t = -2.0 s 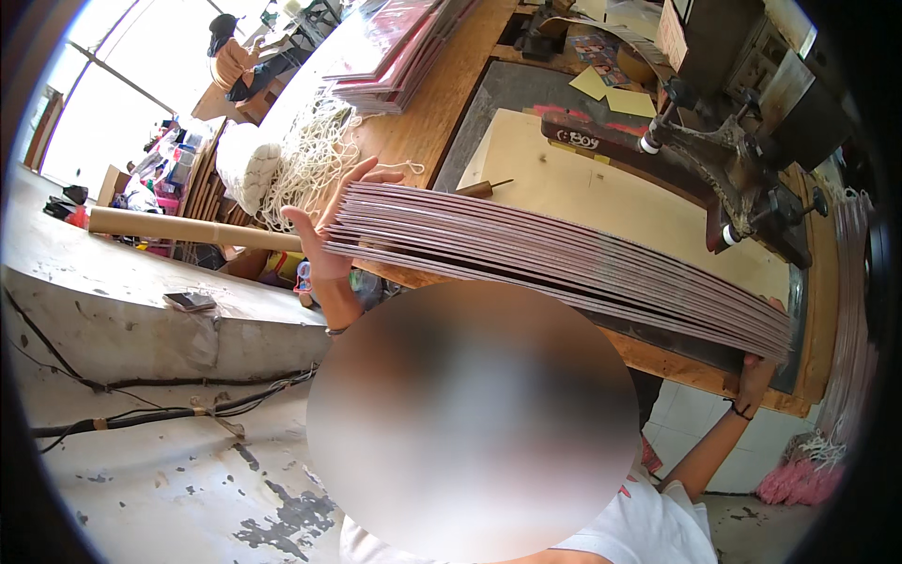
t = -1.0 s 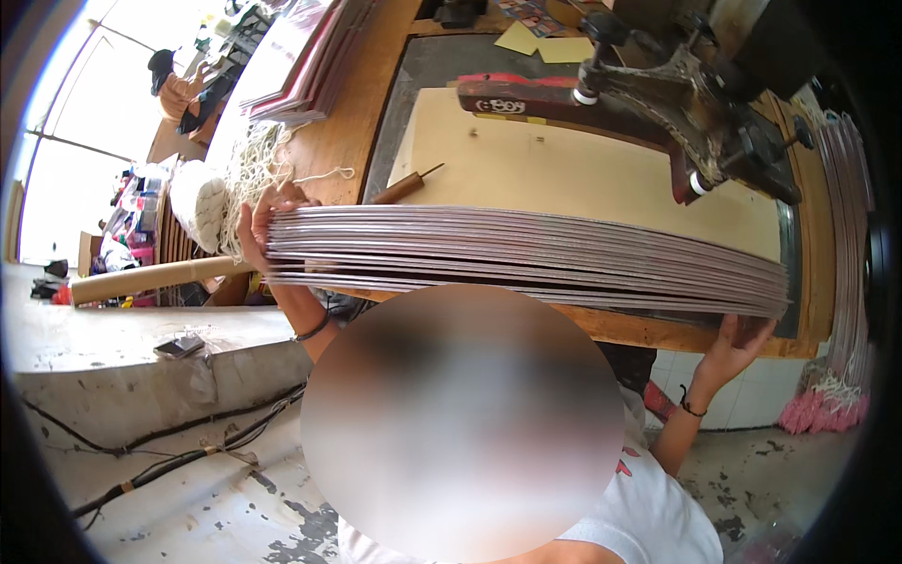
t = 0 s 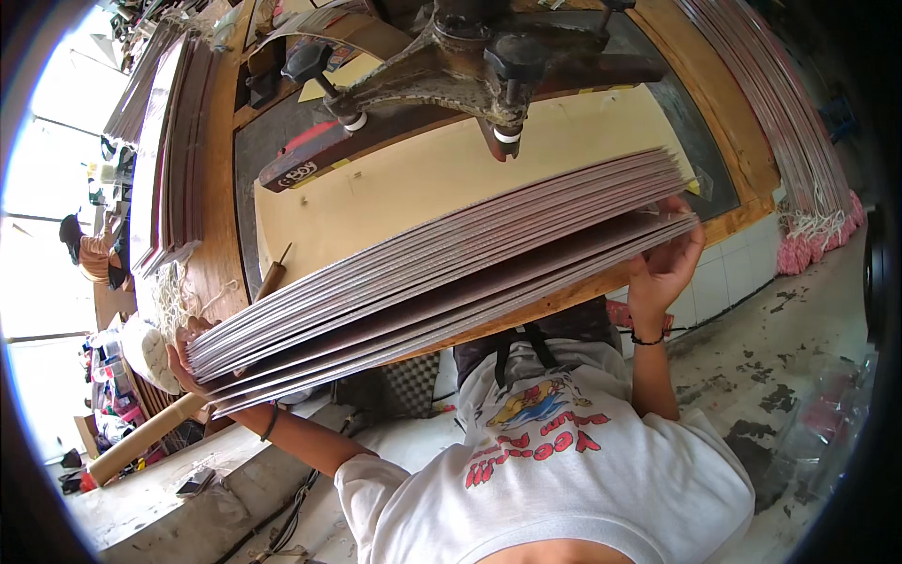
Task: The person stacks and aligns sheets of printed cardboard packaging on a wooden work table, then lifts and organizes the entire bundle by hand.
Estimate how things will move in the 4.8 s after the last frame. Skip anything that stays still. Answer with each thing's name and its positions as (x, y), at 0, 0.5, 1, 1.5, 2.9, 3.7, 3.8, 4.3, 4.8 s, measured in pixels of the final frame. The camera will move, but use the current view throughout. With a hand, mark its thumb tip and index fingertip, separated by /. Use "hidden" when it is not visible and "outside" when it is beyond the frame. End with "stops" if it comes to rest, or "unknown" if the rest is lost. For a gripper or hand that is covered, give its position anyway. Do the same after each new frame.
stack of printed cardboard sheets: (448, 275) (449, 267) (449, 260) (452, 261) (449, 263) (452, 266) (447, 263) (448, 252) (452, 255)
left hand: (185, 354)/(177, 329) (170, 350)/(190, 321) (170, 340)/(195, 320) (172, 354)/(193, 324) (165, 366)/(191, 325) (178, 404)/(190, 318) (176, 399)/(193, 324) (210, 404)/(207, 359) (226, 379)/(213, 357)
right hand: (624, 251)/(682, 204) (626, 256)/(685, 203) (627, 262)/(684, 206) (628, 266)/(687, 209) (621, 255)/(690, 205) (620, 249)/(651, 150) (622, 247)/(651, 150) (620, 232)/(674, 151) (627, 236)/(666, 147)

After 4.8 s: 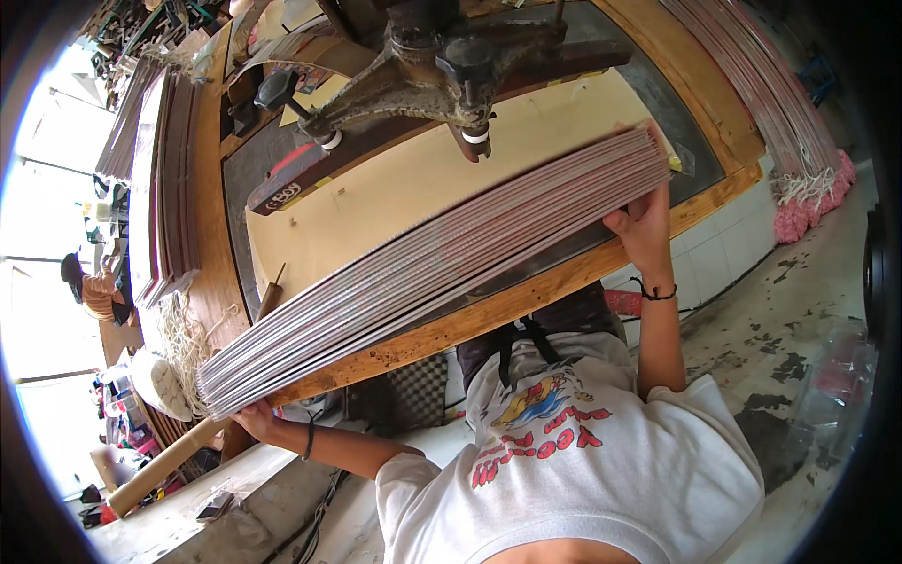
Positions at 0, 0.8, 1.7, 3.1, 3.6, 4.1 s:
stack of printed cardboard sheets: (441, 259) (443, 262) (447, 262) (444, 264) (447, 280) (417, 275)
left hand: (236, 401)/(222, 381) (238, 409)/(212, 378) (240, 408)/(216, 375) (231, 416)/(207, 371) (227, 406)/(214, 367) (255, 375)/(247, 371)
right hand: (608, 221)/(641, 128) (612, 212)/(662, 152) (618, 224)/(659, 167) (633, 242)/(630, 141) (635, 234)/(619, 144) (638, 201)/(636, 148)

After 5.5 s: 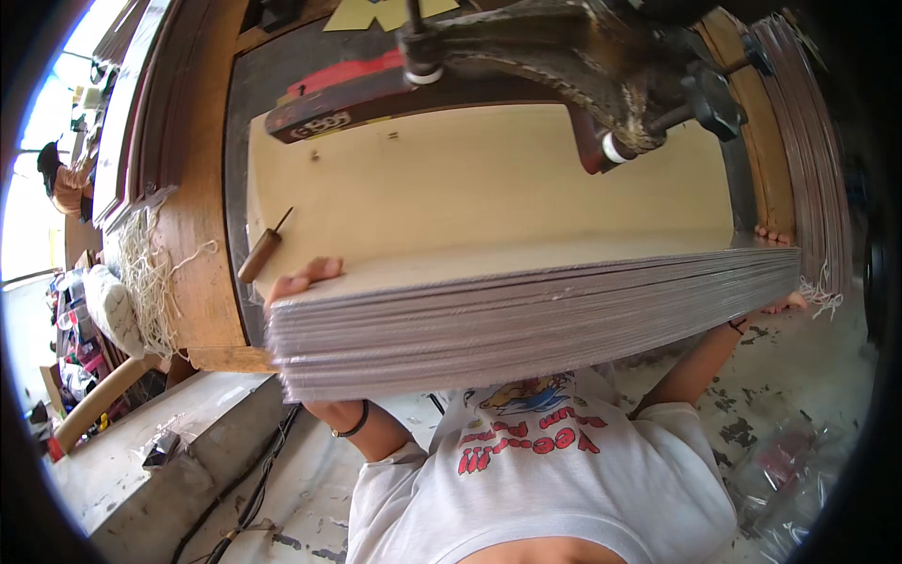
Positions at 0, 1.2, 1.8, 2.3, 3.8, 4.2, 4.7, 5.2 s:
stack of printed cardboard sheets: (550, 313) (608, 286) (598, 283) (560, 275) (549, 272) (627, 272) (621, 270) (628, 273)
left hand: (285, 323)/(290, 291) (280, 303)/(261, 262) (334, 366)/(270, 261) (351, 358)/(292, 276) (566, 370)/(541, 224) (613, 313)/(603, 240) (606, 306)/(599, 229) (626, 323)/(636, 215)
right hand: (804, 309)/(785, 236) (792, 275)/(771, 226) (795, 272)/(768, 220) (800, 262)/(779, 215) (792, 292)/(764, 218) (803, 294)/(819, 239) (689, 293)/(715, 227) (687, 296)/(714, 229)

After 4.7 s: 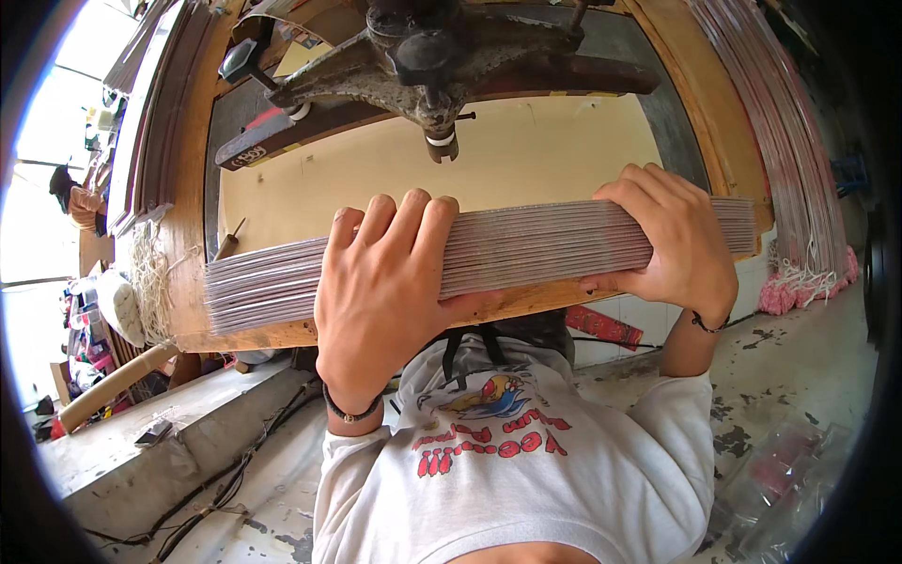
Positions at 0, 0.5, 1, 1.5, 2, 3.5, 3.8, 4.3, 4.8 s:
stack of printed cardboard sheets: (486, 252) (492, 255) (512, 235) (499, 244) (491, 243) (484, 255) (484, 241) (482, 211) (477, 208)
left hand: (479, 290)/(443, 213) (506, 308)/(482, 196) (497, 306)/(524, 194) (500, 304)/(530, 199) (485, 300)/(510, 180) (493, 291)/(519, 202) (493, 285)/(516, 180) (485, 246)/(507, 153) (487, 244)/(512, 171)
right hand: (592, 277)/(608, 200) (589, 280)/(604, 202) (595, 283)/(613, 192) (597, 296)/(620, 231) (590, 271)/(611, 182) (609, 287)/(615, 227) (610, 272)/(615, 227) (604, 241)/(607, 188) (598, 232)/(609, 184)

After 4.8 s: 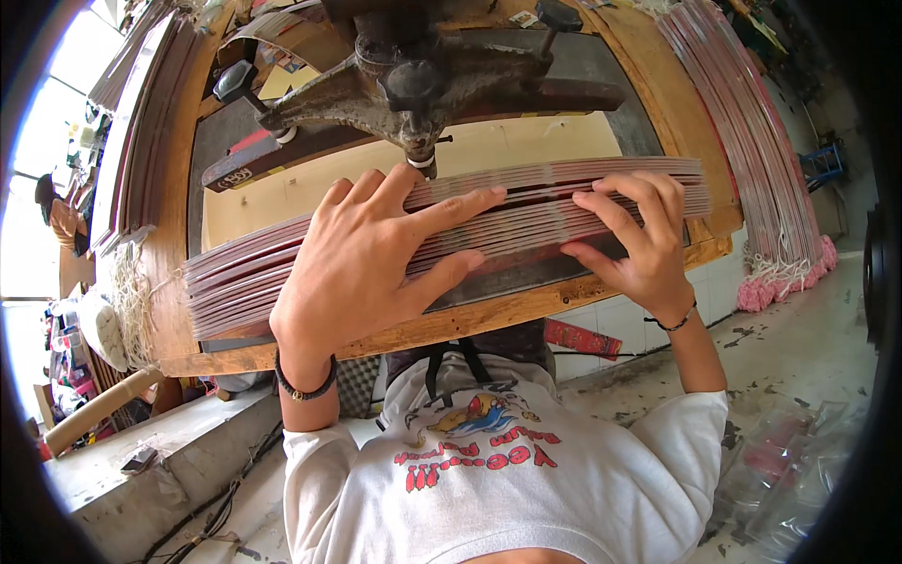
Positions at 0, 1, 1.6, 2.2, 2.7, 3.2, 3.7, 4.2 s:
stack of printed cardboard sheets: (458, 226) (449, 229) (466, 238) (468, 258) (470, 252) (410, 275) (370, 242) (392, 247)
left hand: (470, 259)/(491, 190) (469, 271)/(489, 176) (469, 286)/(493, 192) (494, 279)/(486, 201) (459, 247)/(489, 195) (499, 299)/(500, 230) (491, 298)/(489, 201) (439, 280)/(403, 222)
right hand: (573, 245)/(582, 198) (577, 259)/(589, 218) (569, 265)/(579, 213) (627, 271)/(619, 236) (638, 274)/(620, 243) (638, 265)/(626, 231) (615, 239)/(626, 191) (627, 246)/(630, 177)

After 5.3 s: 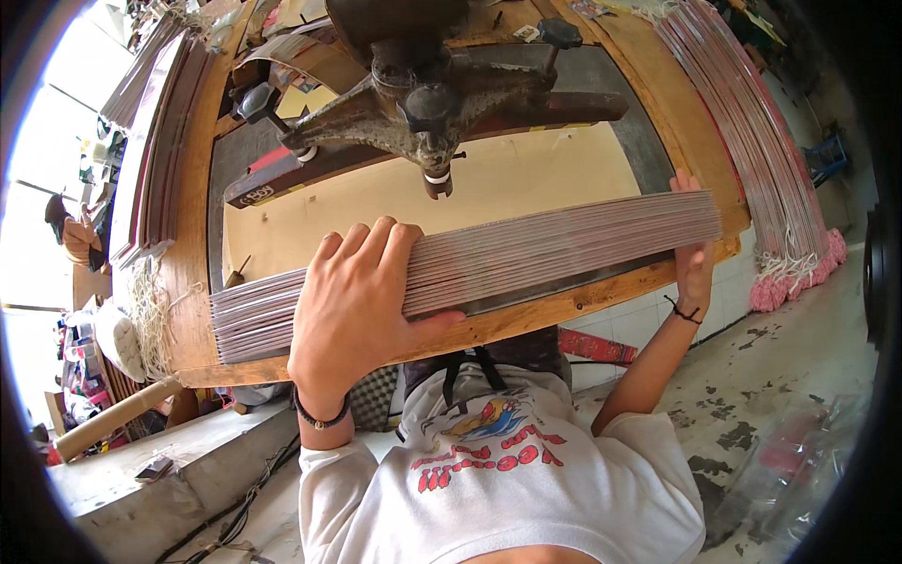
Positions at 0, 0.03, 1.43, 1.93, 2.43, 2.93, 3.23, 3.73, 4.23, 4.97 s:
stack of printed cardboard sheets: (472, 261) (470, 261) (419, 292) (439, 287) (484, 283) (469, 290) (457, 291) (459, 283) (462, 274) (444, 284)
left hand: (453, 318)/(413, 240) (454, 319)/(412, 239) (191, 394)/(218, 256) (195, 396)/(230, 275) (258, 369)/(232, 287) (226, 385)/(212, 318) (237, 391)/(222, 322) (219, 386)/(220, 332) (316, 412)/(187, 297) (425, 329)/(371, 273)
right hand: (704, 257)/(692, 177) (702, 254)/(690, 176) (704, 263)/(701, 175) (704, 261)/(690, 190) (687, 267)/(680, 198) (695, 260)/(687, 200) (680, 263)/(673, 194) (668, 238)/(680, 200) (659, 249)/(663, 209) (671, 289)/(715, 167)

